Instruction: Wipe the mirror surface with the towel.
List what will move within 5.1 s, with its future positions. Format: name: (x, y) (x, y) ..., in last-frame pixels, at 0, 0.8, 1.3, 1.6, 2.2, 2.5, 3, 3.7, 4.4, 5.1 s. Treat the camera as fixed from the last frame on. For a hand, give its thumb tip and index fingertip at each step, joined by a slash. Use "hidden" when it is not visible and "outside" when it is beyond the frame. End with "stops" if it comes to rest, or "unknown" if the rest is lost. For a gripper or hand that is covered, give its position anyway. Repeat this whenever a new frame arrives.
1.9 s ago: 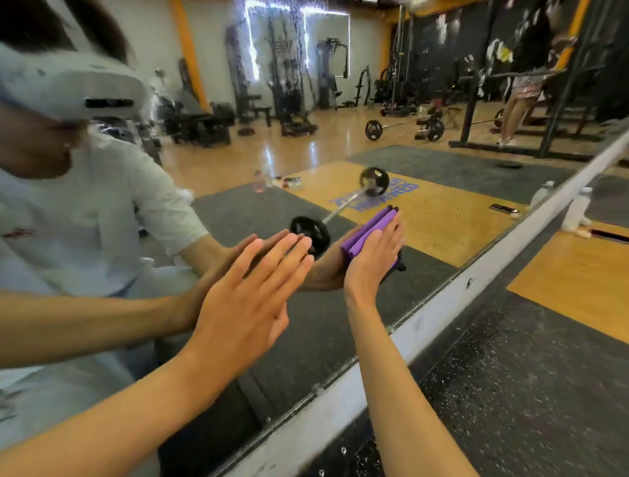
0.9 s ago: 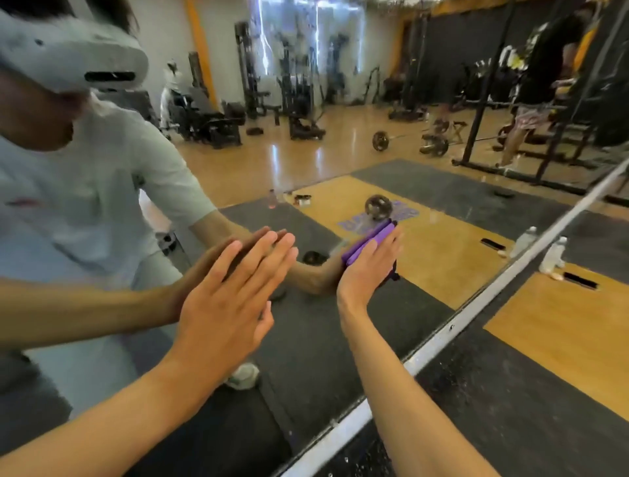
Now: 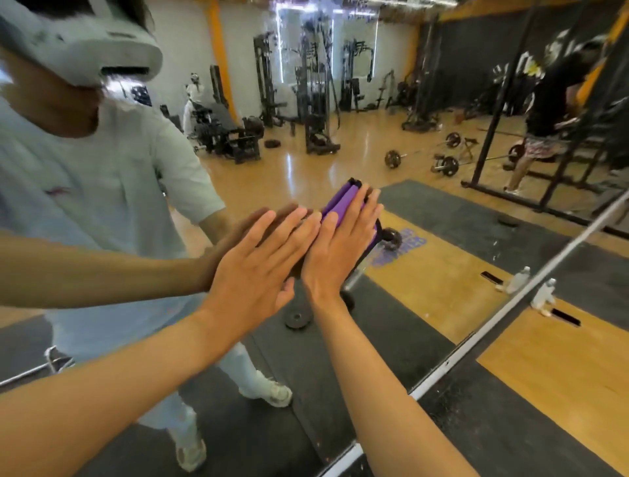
purple towel with black trim: (350, 215) outside outside outside outside outside outside outside outside outside
left hand: (286, 266)/(312, 211) (386, 6)/outside (370, 13)/outside (381, 3)/outside outside outside outside outside outside outside
right hand: (338, 213)/(366, 189) outside outside outside outside outside outside outside outside outside

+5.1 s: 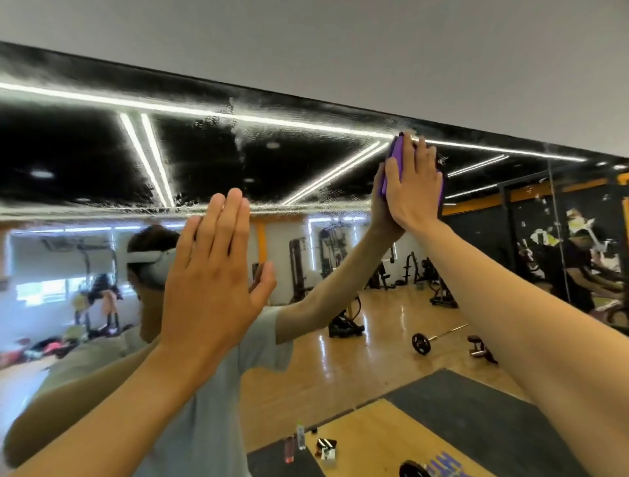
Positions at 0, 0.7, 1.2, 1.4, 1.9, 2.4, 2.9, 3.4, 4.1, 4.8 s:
purple towel with black trim: (414, 175) (449, 156) (435, 167) (425, 164) (465, 155) (524, 166) (542, 163) (553, 207) (534, 182) (527, 213)
left hand: (262, 259)/(235, 198) (412, 197)/(402, 154) (411, 192)/(394, 152) (412, 192)/(396, 150) (409, 194)/(392, 154) (497, 186)/(487, 153) stops
right hand: (389, 155)/(407, 134) (427, 149)/(434, 117) (411, 164)/(413, 132) (403, 163)/(402, 130) (448, 150)/(451, 122) (513, 160)/(516, 137) (530, 154)/(535, 135) (541, 205)/(528, 185) (523, 171)/(533, 152) (513, 204)/(532, 175)

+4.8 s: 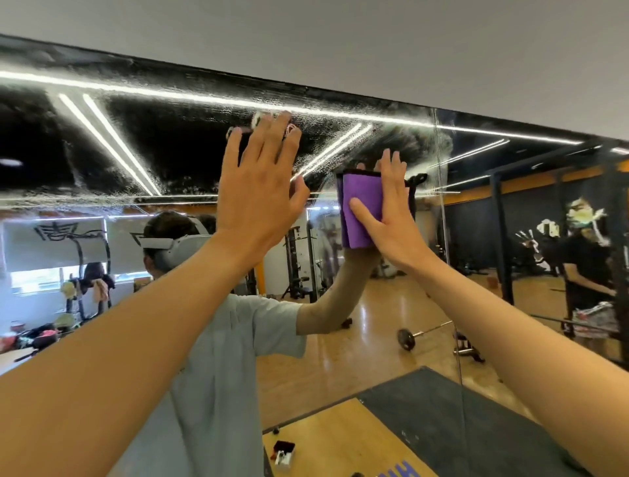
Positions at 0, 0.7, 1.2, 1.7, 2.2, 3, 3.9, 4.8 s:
purple towel with black trim: (376, 209) (374, 219) (317, 246) (323, 245) (351, 232) (197, 176) (248, 171) (380, 247)
left hand: (299, 171)/(290, 123) (390, 222)/(388, 181) (336, 252)/(334, 210) (360, 252)/(341, 209) (377, 239)/(368, 201) (241, 171)/(199, 124) (293, 178)/(264, 132) (413, 259)/(400, 220)
right hand: (351, 196)/(385, 152) (410, 218)/(421, 185) (386, 234)/(406, 198) (386, 236)/(406, 200) (393, 239)/(409, 202) (350, 200)/(364, 158) (349, 200)/(366, 158) (407, 207)/(394, 173)

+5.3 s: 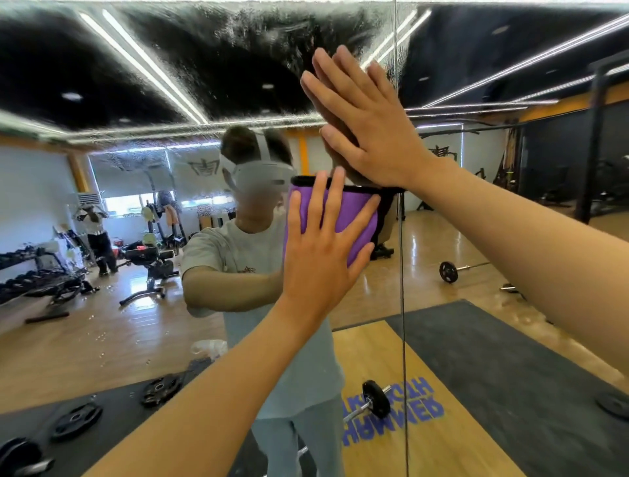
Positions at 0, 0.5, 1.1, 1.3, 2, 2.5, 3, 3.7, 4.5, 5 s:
purple towel with black trim: (336, 224) (372, 345) (241, 348) (247, 354) (362, 426) (344, 402) outside (370, 425) (381, 450) (327, 440)
left hand: (370, 237)/(368, 190) (388, 368)/(410, 332) (276, 347)/(253, 312) (282, 352)/(258, 320) (375, 433)/(377, 400) (367, 397)/(338, 374) outside/(396, 462) (389, 416)/(366, 397) (390, 434)/(359, 428) (340, 425)/(307, 425)
right hand: (324, 122)/(311, 69) (348, 203)/(338, 160) (347, 268)/(347, 225) (353, 301)/(348, 264) (361, 333)/(345, 306) (358, 343)/(342, 313) (359, 343)/(343, 312) (353, 355)/(336, 325) (350, 391)/(323, 369) (348, 421)/(321, 395)

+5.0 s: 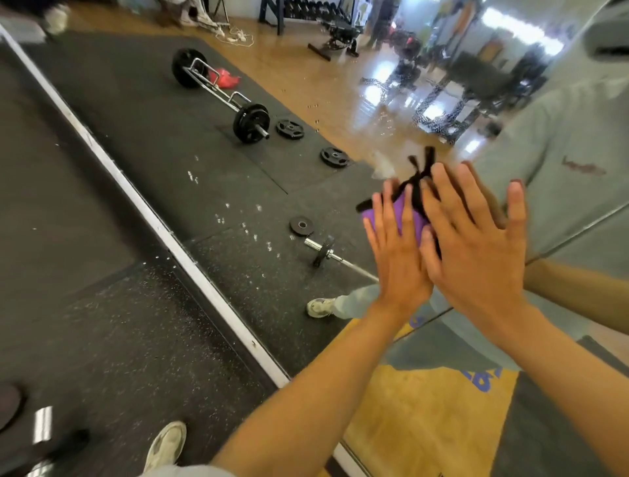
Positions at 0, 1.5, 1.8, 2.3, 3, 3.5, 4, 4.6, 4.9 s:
purple towel with black trim: (398, 218) outside outside outside outside outside outside outside outside
left hand: (420, 224)/(397, 188) outside outside outside outside outside outside outside outside
right hand: (431, 219)/(437, 171) outside outside outside outside outside outside outside outside

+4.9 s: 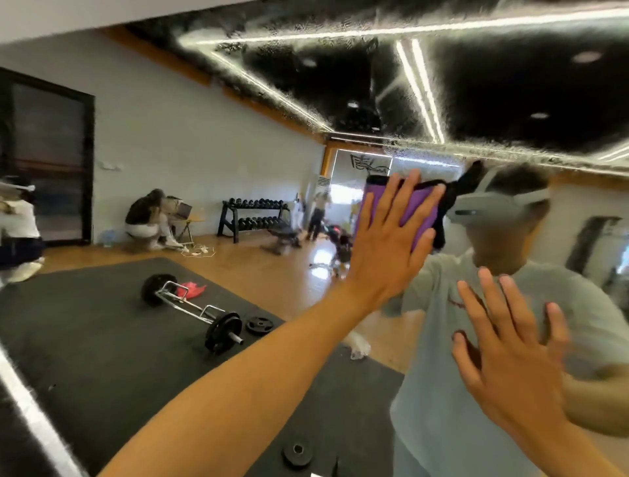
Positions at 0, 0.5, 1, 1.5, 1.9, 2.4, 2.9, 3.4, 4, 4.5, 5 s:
purple towel with black trim: (401, 214) (372, 127) (228, 182) (319, 196) (221, 217) (288, 253) (324, 373) outside outside outside outside
left hand: (430, 228)/(433, 186) (391, 130)/(391, 92) (241, 178)/(230, 155) (336, 209)/(339, 174) (232, 222)/(224, 199) (308, 260)/(296, 231) (345, 380)/(330, 348) outside outside outside outside
right hand: (467, 330)/(475, 279) (465, 225)/(498, 164) (357, 218)/(377, 170) (356, 219)/(383, 174) (353, 229)/(369, 185) (348, 252)/(352, 212) (367, 381)/(358, 338) outside/(353, 439) outside/(350, 442) outside/(348, 454) outside

